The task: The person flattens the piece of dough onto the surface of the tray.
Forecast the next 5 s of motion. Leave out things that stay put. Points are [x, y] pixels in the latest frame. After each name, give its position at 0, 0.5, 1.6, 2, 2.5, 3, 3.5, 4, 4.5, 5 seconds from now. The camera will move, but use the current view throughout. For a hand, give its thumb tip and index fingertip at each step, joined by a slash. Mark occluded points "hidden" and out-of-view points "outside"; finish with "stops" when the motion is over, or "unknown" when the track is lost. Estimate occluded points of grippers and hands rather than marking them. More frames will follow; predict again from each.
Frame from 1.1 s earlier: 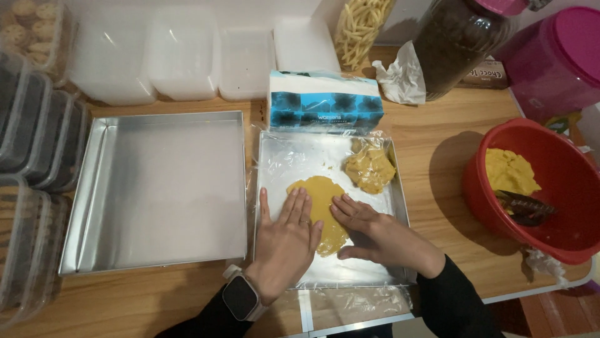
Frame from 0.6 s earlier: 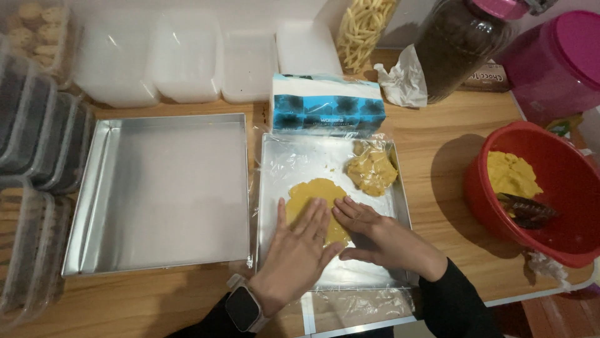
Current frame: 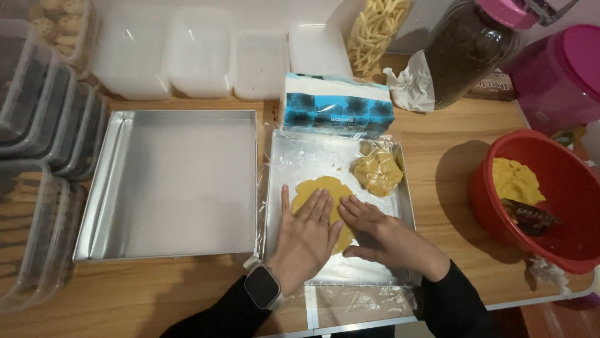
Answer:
left hand: [344, 224]/[332, 197] [334, 210]/[323, 188] [350, 249]/[332, 213] [348, 261]/[334, 221] [362, 280]/[331, 239] [347, 255]/[323, 219] [338, 255]/[307, 219] [354, 256]/[325, 217] [337, 245]/[326, 207] [308, 237]/[333, 211]
right hand: [346, 257]/[337, 208] [342, 257]/[336, 210] [346, 253]/[337, 206] [348, 255]/[338, 206] [347, 253]/[337, 206] [348, 254]/[337, 207] [347, 254]/[338, 206] [347, 253]/[336, 207] [346, 254]/[338, 206] [340, 268]/[334, 212]

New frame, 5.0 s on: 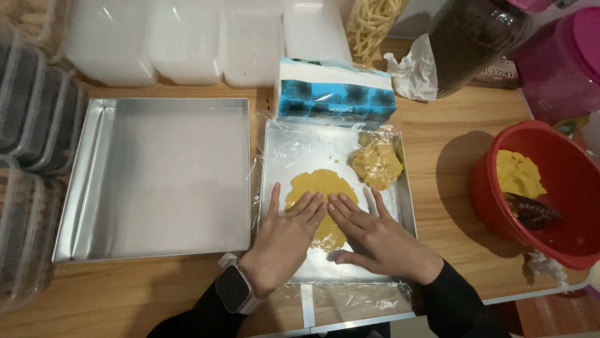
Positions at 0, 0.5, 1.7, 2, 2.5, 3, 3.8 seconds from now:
right hand: [332, 262]/[326, 204] [333, 269]/[318, 216] [337, 264]/[313, 236] [338, 262]/[313, 235] [337, 259]/[313, 234] [339, 246]/[319, 221] [346, 230]/[331, 198]

